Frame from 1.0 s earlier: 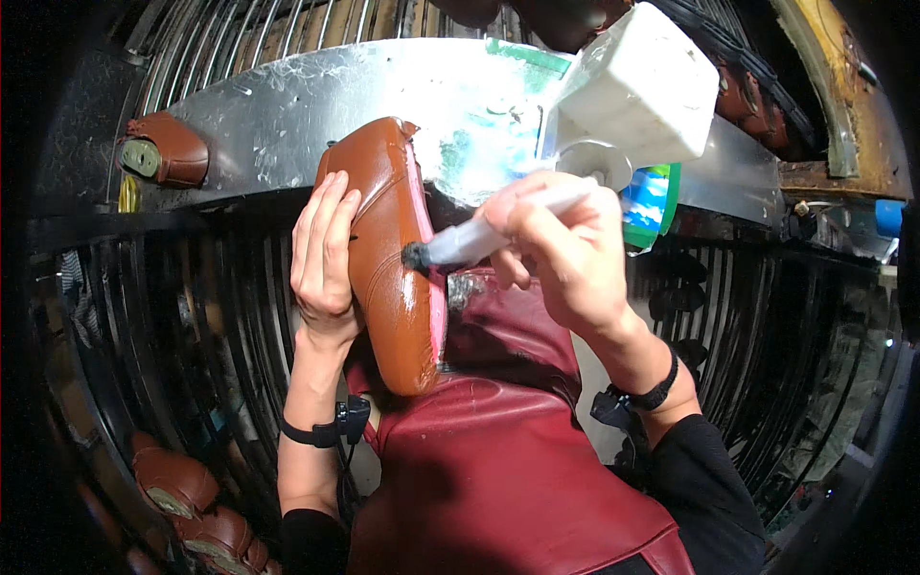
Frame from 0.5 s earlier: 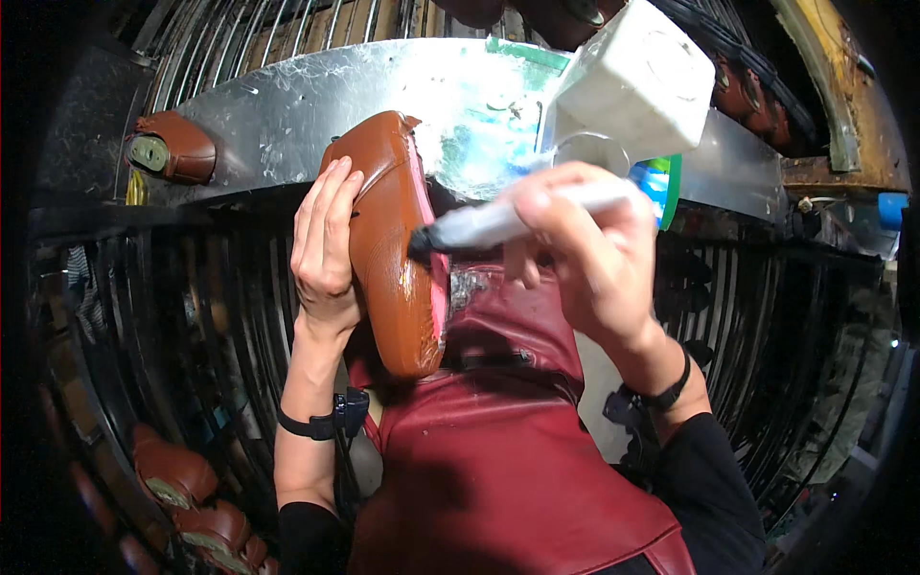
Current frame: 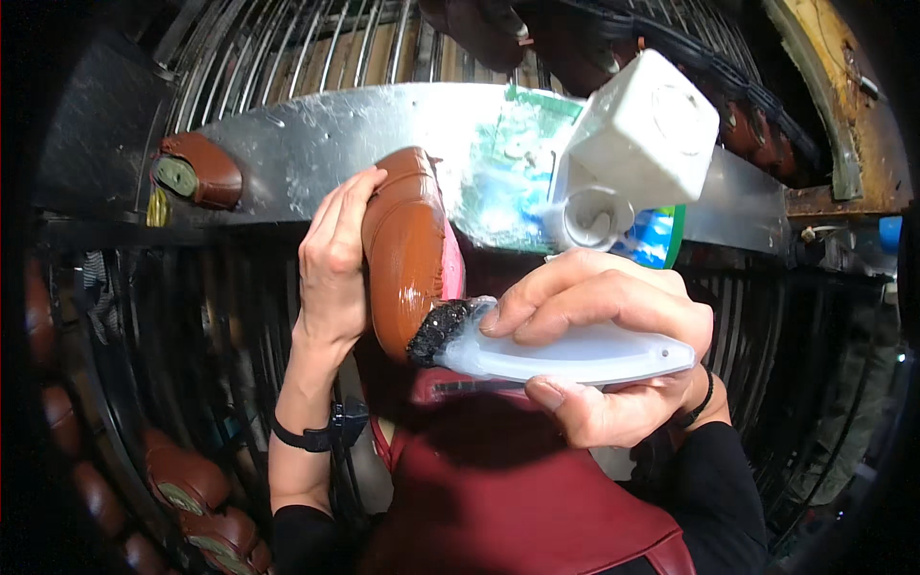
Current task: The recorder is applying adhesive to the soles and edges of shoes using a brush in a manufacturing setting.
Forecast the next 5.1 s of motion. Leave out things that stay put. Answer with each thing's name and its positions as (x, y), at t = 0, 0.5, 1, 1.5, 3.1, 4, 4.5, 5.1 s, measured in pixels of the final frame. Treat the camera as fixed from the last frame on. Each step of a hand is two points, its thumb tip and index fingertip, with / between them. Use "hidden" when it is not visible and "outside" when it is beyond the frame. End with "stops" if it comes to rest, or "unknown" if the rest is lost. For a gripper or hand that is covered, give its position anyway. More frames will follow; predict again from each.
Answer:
brown leather boot: (407, 252) (388, 138) (392, 249) (436, 294) (378, 222) (385, 79) (411, 6) (461, 38)
white glue brush with black bristles: (553, 349) (558, 205) (611, 242) (581, 226) (593, 242) (607, 227) (615, 208) (634, 248)
left hand: (388, 235)/(378, 172) (381, 202)/(373, 117) (369, 293)/(344, 224) (392, 333)/(393, 260) (363, 269)/(370, 224) (350, 47)/(353, 43) (447, 30)/(375, 13) (176, 481)/(161, 469)
right hand: (536, 377)/(530, 334) (544, 230)/(541, 203) (612, 231)/(604, 232) (603, 210)/(589, 221) (564, 282)/(548, 224) (603, 245)/(608, 208) (648, 213)/(629, 194) (631, 241)/(629, 234)

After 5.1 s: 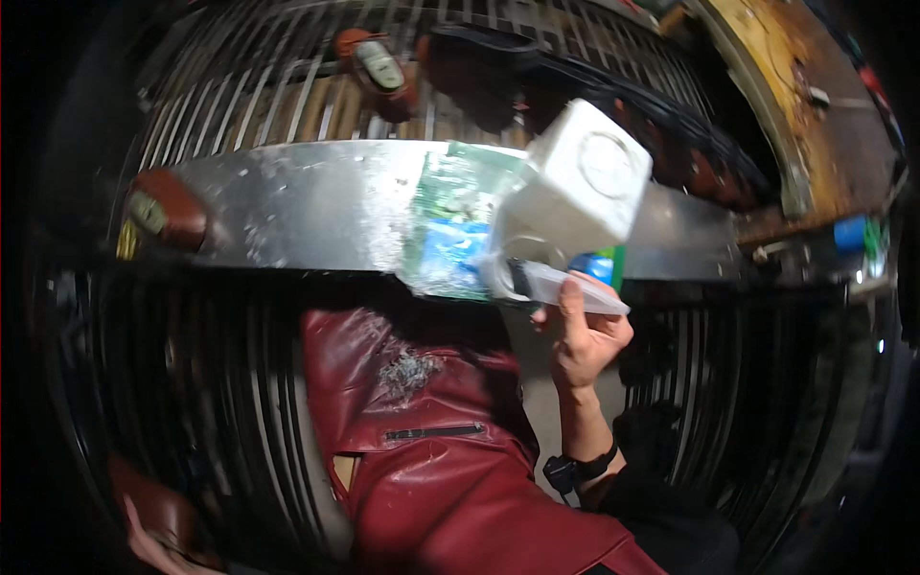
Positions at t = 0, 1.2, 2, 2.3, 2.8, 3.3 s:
white glue brush with black bristles: (566, 287) (392, 219) (443, 367) (469, 426) (458, 234) (546, 283)
brown leather boot: (155, 510) (331, 343) (344, 347) (349, 324) (318, 202) (356, 309)
left hand: (137, 515)/(123, 503) (316, 344)/(309, 334) (335, 324)/(310, 290) (335, 301)/(307, 248) (324, 263)/(304, 183) (320, 348)/(304, 293)
right hand: (562, 282)/(560, 275) (388, 210)/(387, 220) (453, 377)/(444, 366) (458, 456)/(451, 421) (450, 252)/(446, 223) (550, 273)/(543, 275)

